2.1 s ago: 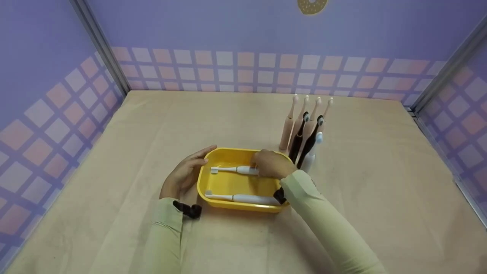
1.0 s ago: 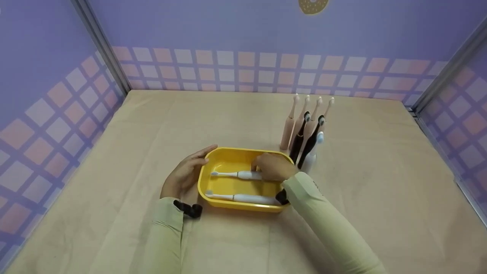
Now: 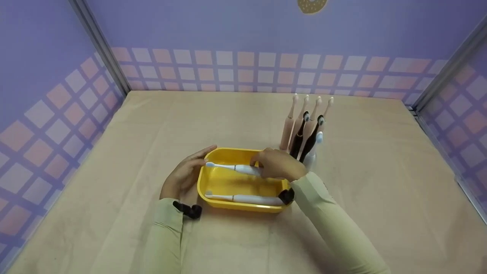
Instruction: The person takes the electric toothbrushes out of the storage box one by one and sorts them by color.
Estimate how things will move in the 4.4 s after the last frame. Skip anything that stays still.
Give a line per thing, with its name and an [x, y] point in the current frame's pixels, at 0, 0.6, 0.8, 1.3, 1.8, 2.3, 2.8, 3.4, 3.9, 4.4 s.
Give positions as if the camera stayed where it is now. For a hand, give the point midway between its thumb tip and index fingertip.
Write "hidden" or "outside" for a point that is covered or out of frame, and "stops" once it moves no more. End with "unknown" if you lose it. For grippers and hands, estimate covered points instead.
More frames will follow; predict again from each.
white electric toothbrush: [247, 170] [246, 168] [248, 169] [253, 167] [263, 164] [278, 165] [292, 167] [306, 168] [317, 168] [320, 167]
right hand: [253, 169] [254, 168] [256, 169] [259, 169] [267, 169] [278, 168] [290, 170] [302, 172] [311, 171] [316, 169]

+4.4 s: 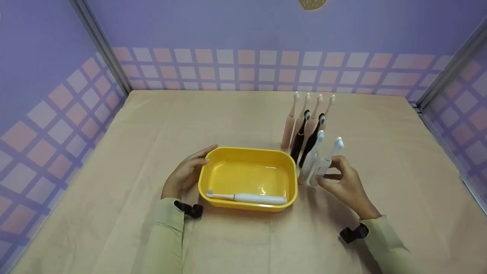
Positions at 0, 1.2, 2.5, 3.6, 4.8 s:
right hand: [317, 168] [316, 167] [315, 167] [330, 160] [290, 167]

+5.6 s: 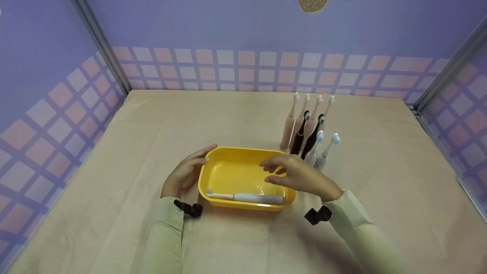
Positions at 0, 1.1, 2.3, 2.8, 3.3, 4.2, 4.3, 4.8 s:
white electric toothbrush: [246, 198] [246, 198] [246, 198] [246, 198] [247, 198] [248, 195] [248, 194] [248, 188]
right hand: [260, 172] [250, 185] [253, 194] [254, 195] [256, 196] [258, 193] stops

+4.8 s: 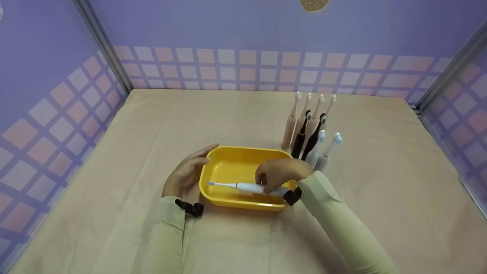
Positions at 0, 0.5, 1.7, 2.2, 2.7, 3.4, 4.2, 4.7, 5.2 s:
white electric toothbrush: [249, 187] [250, 183] [264, 170] [275, 167] [289, 165] [307, 166] [327, 170] [333, 169] [334, 168]
right hand: [259, 189] [260, 184] [270, 176] [278, 172] [289, 170] [306, 172] [322, 174] [329, 172] [331, 171]

